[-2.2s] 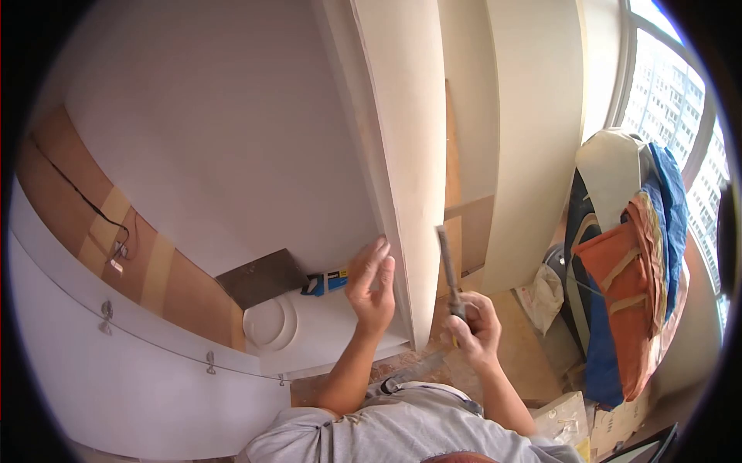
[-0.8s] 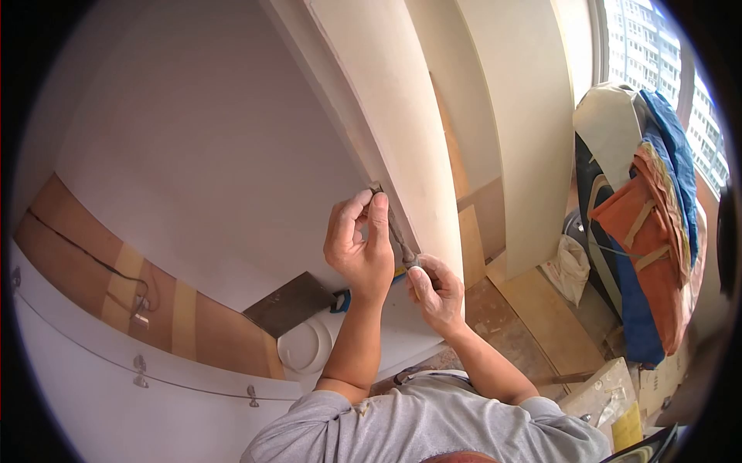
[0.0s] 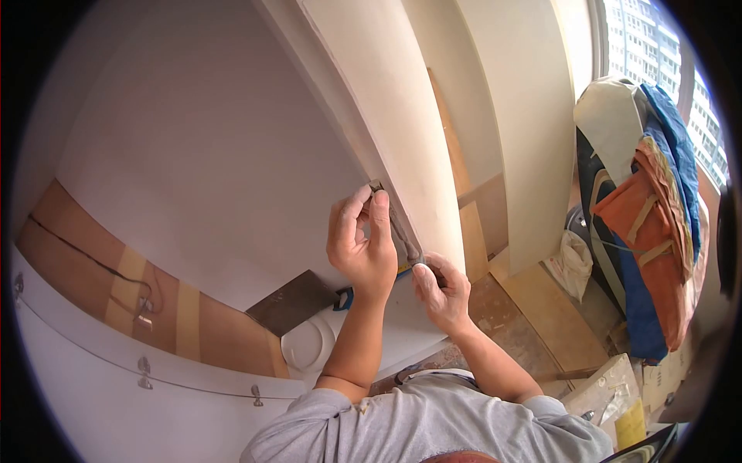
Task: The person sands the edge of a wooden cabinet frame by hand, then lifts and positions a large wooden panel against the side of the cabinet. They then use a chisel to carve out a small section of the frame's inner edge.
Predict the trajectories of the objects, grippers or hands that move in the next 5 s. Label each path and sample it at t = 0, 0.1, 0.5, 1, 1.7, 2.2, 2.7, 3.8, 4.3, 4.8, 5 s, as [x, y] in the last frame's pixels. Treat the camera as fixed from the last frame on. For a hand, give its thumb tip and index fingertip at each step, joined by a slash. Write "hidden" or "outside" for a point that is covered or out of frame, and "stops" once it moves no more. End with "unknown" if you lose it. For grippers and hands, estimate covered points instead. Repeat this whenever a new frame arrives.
chisel with black and yellow handle: [403, 240] [402, 237] [400, 229] [409, 240] [405, 234] [407, 238] [399, 221] [407, 234] [409, 237] [408, 232] [406, 229]
left hand: [381, 195]/[372, 188] [379, 193]/[371, 185] [369, 180]/[363, 173] [380, 199]/[373, 191] [379, 195]/[368, 184] [378, 197]/[370, 187] [371, 181]/[358, 168] [378, 192]/[370, 183] [377, 193]/[370, 184] [376, 192]/[368, 182] [372, 184]/[365, 175]

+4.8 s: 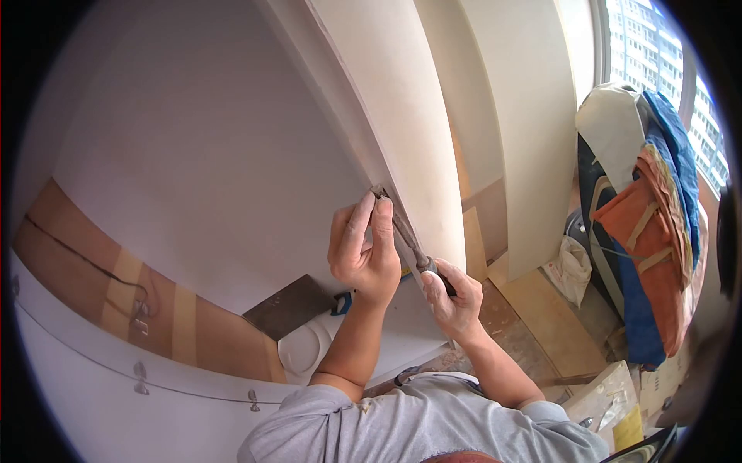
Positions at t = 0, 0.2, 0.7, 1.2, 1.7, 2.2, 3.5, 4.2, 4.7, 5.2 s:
chisel with black and yellow handle: [414, 244] [412, 241] [403, 221] [393, 194] [408, 226] [402, 217] [401, 219] [395, 203] [411, 241] [410, 235]
left hand: [382, 203]/[374, 192] [379, 195]/[372, 185] [365, 166]/[354, 153] [347, 133]/[338, 123] [368, 174]/[359, 163] [362, 162]/[350, 150] [357, 156]/[350, 144] [347, 136]/[338, 124] [379, 187]/[368, 175] [379, 184]/[369, 176]
right hand: [426, 271]/[429, 257] [421, 270]/[429, 253] [414, 256]/[422, 239] [407, 236]/[414, 220] [416, 258]/[425, 242] [413, 252]/[420, 238] [408, 251]/[414, 239] [405, 240]/[412, 227] [415, 268]/[419, 263] [416, 261]/[420, 254]

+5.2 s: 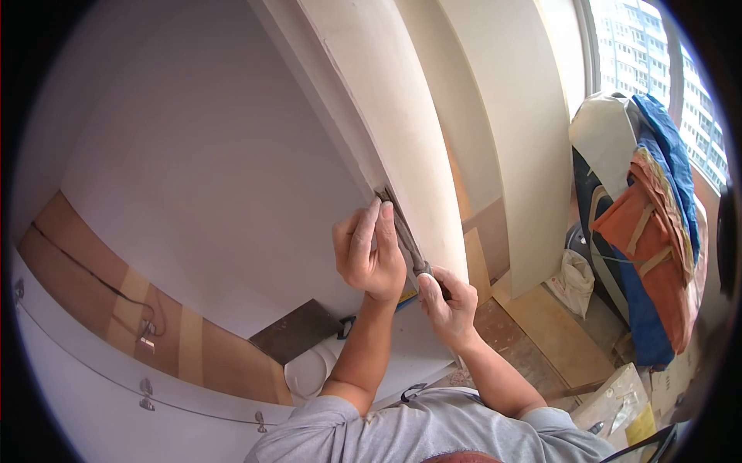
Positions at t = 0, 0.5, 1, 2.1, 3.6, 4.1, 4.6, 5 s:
chisel with black and yellow handle: [414, 251] [411, 243] [400, 228] [408, 233] [409, 235] [412, 242] [396, 220] [411, 239]
left hand: [385, 206]/[376, 198] [377, 188]/[370, 181] [374, 180]/[364, 172] [379, 191]/[370, 181] [379, 192]/[371, 183] [379, 196]/[371, 188] [360, 172]/[351, 163] [382, 192]/[369, 179]
right hand: [421, 277]/[424, 270] [416, 272]/[420, 265] [405, 260]/[408, 255] [416, 263]/[421, 257] [419, 264]/[422, 260] [422, 264]/[422, 265] [407, 250]/[412, 245] [422, 262]/[421, 268]

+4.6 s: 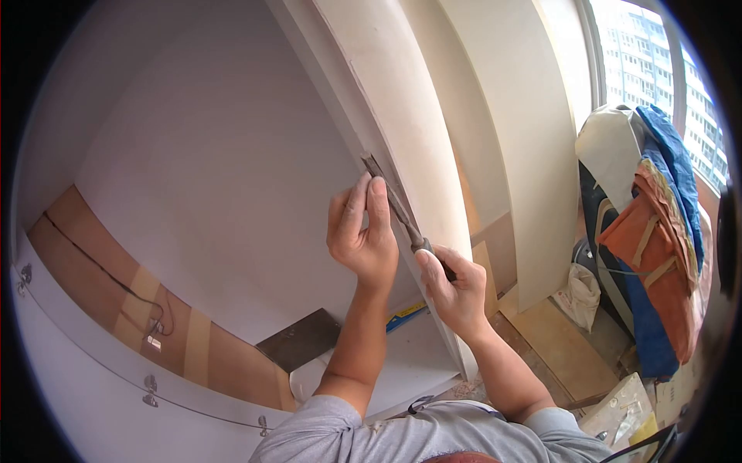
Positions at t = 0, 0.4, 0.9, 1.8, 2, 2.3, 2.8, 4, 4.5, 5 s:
chisel with black and yellow handle: [409, 227] [423, 245] [416, 233] [389, 165] [375, 133] [432, 127] [490, 239] [450, 326] [448, 327] [448, 321]
left hand: [377, 182]/[370, 173] [397, 200]/[385, 189] [392, 187]/[383, 173] [352, 102]/[339, 89] [331, 60]/[320, 52] [331, 77]/[310, 60] [407, 204]/[377, 173] [438, 301]/[434, 303] [438, 303]/[434, 305] [437, 296]/[433, 299]
right hand: [419, 255]/[423, 251] [432, 268]/[431, 274] [427, 257]/[422, 262] [403, 192]/[400, 209] [387, 157]/[392, 183] [445, 153]/[433, 178] [496, 264]/[478, 273] [455, 336]/[452, 338] [451, 335]/[449, 339] [452, 330]/[449, 333]

